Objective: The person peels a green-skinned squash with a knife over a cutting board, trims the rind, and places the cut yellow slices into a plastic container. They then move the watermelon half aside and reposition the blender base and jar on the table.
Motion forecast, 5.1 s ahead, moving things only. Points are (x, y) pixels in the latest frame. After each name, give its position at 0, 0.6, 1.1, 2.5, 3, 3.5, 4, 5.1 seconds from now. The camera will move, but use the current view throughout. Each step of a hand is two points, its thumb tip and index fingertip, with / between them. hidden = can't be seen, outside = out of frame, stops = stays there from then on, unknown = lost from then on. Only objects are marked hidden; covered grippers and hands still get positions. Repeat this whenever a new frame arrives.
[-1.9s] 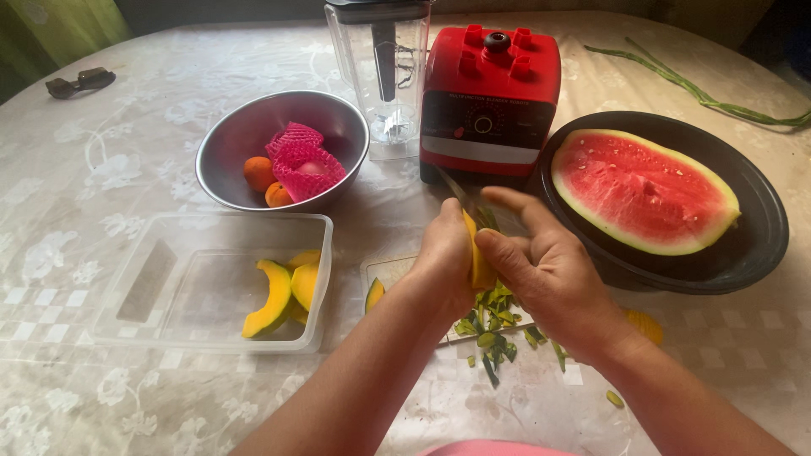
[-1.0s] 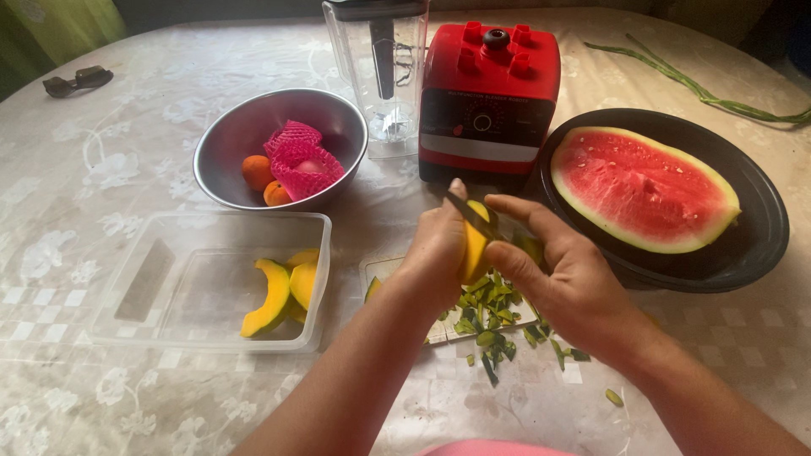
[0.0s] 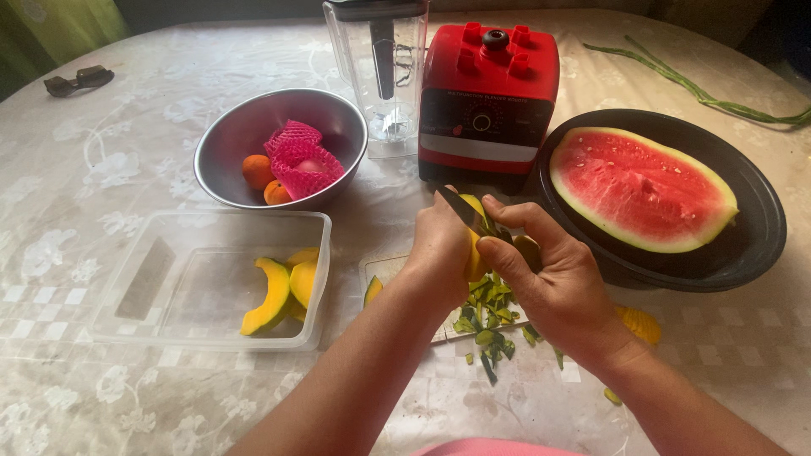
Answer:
small kitchen knife: (485, 227) (471, 209) (488, 200) (482, 218) (481, 210) (483, 206) (508, 195) (481, 238)
yellow squash slice: (474, 241) (476, 250) (493, 262) (471, 246) (476, 244) (480, 244) (499, 256) (470, 228)
left hand: (447, 188)/(479, 212) (447, 201)/(472, 225) (466, 206)/(489, 229) (441, 185)/(470, 203) (448, 176)/(471, 191) (451, 174)/(474, 190) (477, 185)/(498, 213) (442, 170)/(473, 188)
right hand: (487, 248)/(483, 222) (485, 234)/(480, 205) (495, 213)/(486, 229) (487, 237)/(481, 222) (492, 229)/(477, 202) (495, 230)/(482, 209) (518, 212)/(512, 229) (486, 256)/(479, 203)

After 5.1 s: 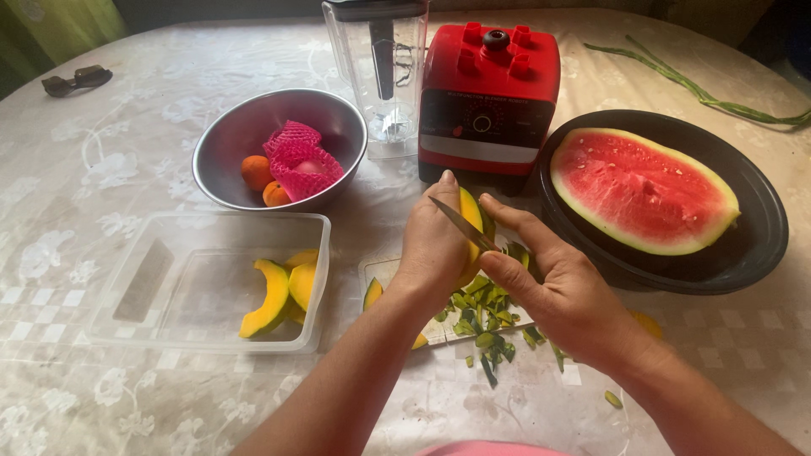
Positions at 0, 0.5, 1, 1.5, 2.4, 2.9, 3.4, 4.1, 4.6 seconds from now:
small kitchen knife: (483, 242) (484, 234) (478, 204) (484, 205) (487, 237) (493, 222) (507, 223) (499, 216) (489, 195)
yellow squash slice: (471, 231) (472, 239) (482, 238) (483, 225) (466, 246) (476, 246) (485, 239) (484, 234) (490, 229)
left hand: (444, 172)/(475, 190) (443, 182)/(472, 203) (453, 177)/(471, 207) (458, 177)/(477, 211) (451, 190)/(480, 218) (466, 192)/(491, 210) (472, 184)/(496, 207) stops
right hand: (489, 260)/(481, 206) (484, 251)/(478, 224) (494, 233)/(485, 224) (494, 227)/(478, 218) (489, 253)/(487, 202) (498, 240)/(483, 210) (513, 242)/(502, 194) (508, 235)/(490, 208) (507, 220)/(494, 209)

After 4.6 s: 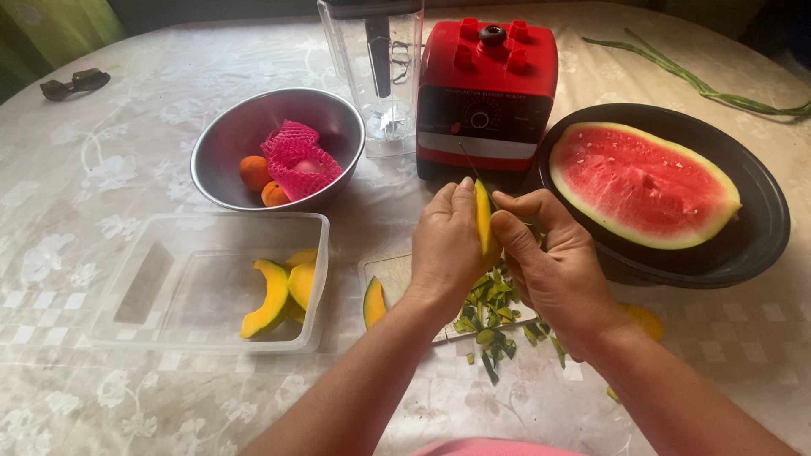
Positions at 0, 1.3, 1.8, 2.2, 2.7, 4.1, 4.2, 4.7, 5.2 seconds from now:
small kitchen knife: (485, 194) (498, 180) (505, 179) (496, 223) (490, 234) (488, 180) (487, 178) (492, 180) (515, 166)
yellow squash slice: (487, 228) (498, 231) (506, 240) (470, 234) (475, 229) (493, 236) (492, 234) (492, 239) (493, 241)
left hand: (465, 179)/(488, 209) (476, 179)/(491, 217) (483, 191)/(501, 223) (450, 189)/(472, 212) (458, 180)/(480, 204) (479, 186)/(480, 216) (478, 185)/(479, 214) (484, 188)/(485, 208) (488, 187)/(507, 205)
right hand: (503, 218)/(490, 207) (508, 194)/(504, 210) (515, 191)/(516, 215) (504, 240)/(498, 199) (491, 253)/(483, 192) (511, 210)/(493, 198) (510, 204)/(489, 181) (510, 199)/(489, 203) (532, 177)/(526, 213)

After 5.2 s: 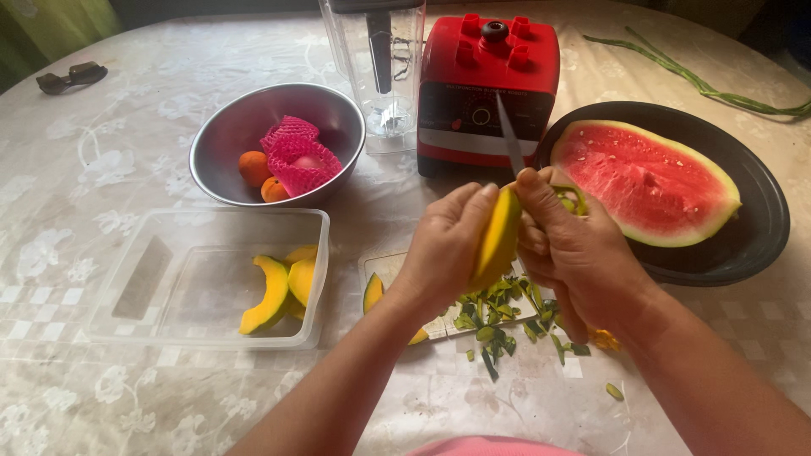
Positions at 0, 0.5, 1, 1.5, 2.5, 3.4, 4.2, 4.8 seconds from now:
small kitchen knife: (517, 162) (488, 181) (505, 173) (512, 228) (490, 258) (499, 249) (527, 209) (520, 199)
yellow squash slice: (498, 236) (476, 232) (493, 234) (441, 248) (201, 297) stops
green-skinned squash slice: (374, 294) (374, 294) (374, 294) (374, 294) (374, 294) (423, 268) (471, 237) (459, 231)
left hand: (490, 183)/(509, 202) (467, 174)/(494, 184) (489, 185)/(510, 206) (440, 180)/(466, 213) (328, 224)/(312, 209) (421, 237)/(407, 221) (448, 202)/(423, 220) (439, 196)/(463, 235)
right hand: (535, 174)/(528, 210) (506, 205)/(481, 188) (516, 188)/(507, 202) (515, 223)/(518, 234) (489, 273)/(509, 262) (491, 256)/(491, 269) (492, 247)/(492, 225) (506, 224)/(501, 201)

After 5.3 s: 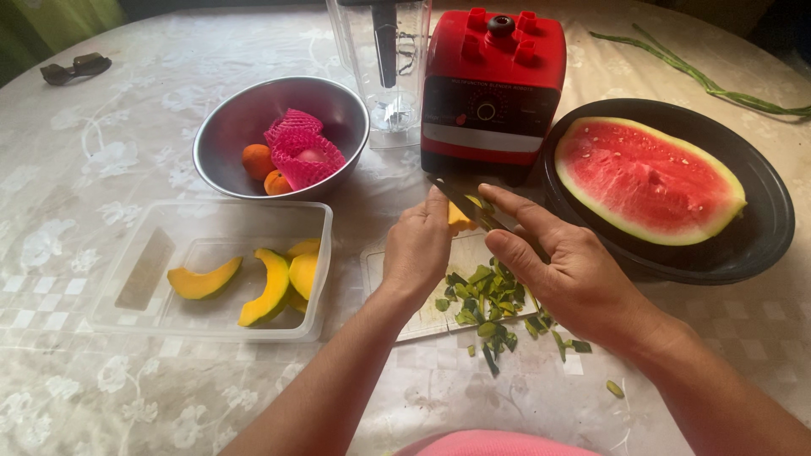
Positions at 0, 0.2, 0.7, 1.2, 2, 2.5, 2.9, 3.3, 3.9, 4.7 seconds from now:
small kitchen knife: (487, 220) (484, 219) (486, 211) (497, 191) (500, 183) (494, 209) (490, 220) (489, 222) (480, 206) (507, 180)
green-skinned squash slice: (461, 213) (462, 212) (467, 209) (478, 206) (489, 222) (478, 219) (476, 223) (479, 224) (474, 226) (510, 245)
left hand: (437, 179)/(470, 212) (439, 185)/(465, 221) (440, 174)/(455, 201) (445, 168)/(456, 202) (463, 180)/(471, 226) (452, 164)/(474, 204) (459, 167)/(474, 205) (460, 170)/(474, 214) (455, 173)/(469, 215) (487, 187)/(496, 236)
right hand: (497, 240)/(488, 191) (493, 239)/(487, 192) (494, 229)/(489, 193) (509, 216)/(501, 205) (509, 204)/(507, 223) (518, 231)/(493, 197) (505, 238)/(486, 193) (503, 237)/(480, 200) (494, 225)/(481, 207) (525, 192)/(515, 211)

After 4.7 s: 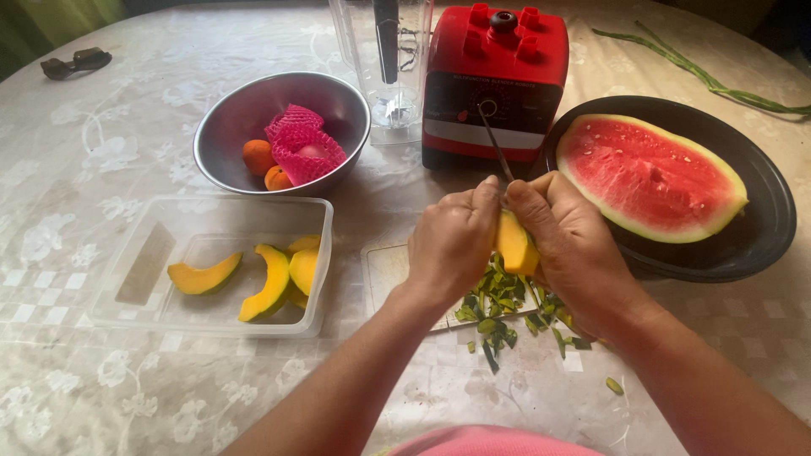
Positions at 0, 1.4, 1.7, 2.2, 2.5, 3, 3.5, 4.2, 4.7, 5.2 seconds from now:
small kitchen knife: (508, 175) (500, 207) (500, 204) (502, 192) (496, 191) (509, 178) (497, 184) (489, 224) (479, 224) (472, 208)
green-skinned squash slice: (511, 239) (473, 208) (474, 211) (488, 221) (488, 222) (509, 241) (466, 220) (469, 198) stops
left hand: (488, 182)/(496, 232) (457, 165)/(468, 191) (462, 167)/(474, 194) (476, 177)/(485, 199) (477, 174)/(480, 209) (497, 181)/(503, 218) (444, 164)/(463, 188) (433, 154)/(482, 162) (439, 167)/(487, 174) (453, 167)/(480, 171)
right hand: (527, 187)/(516, 206) (518, 224)/(491, 199) (517, 219)/(495, 206) (521, 209)/(517, 217) (521, 213)/(489, 207) (523, 193)/(505, 211) (519, 213)/(488, 198) (493, 253)/(504, 169) (486, 252)/(484, 182) (481, 237)/(490, 198)

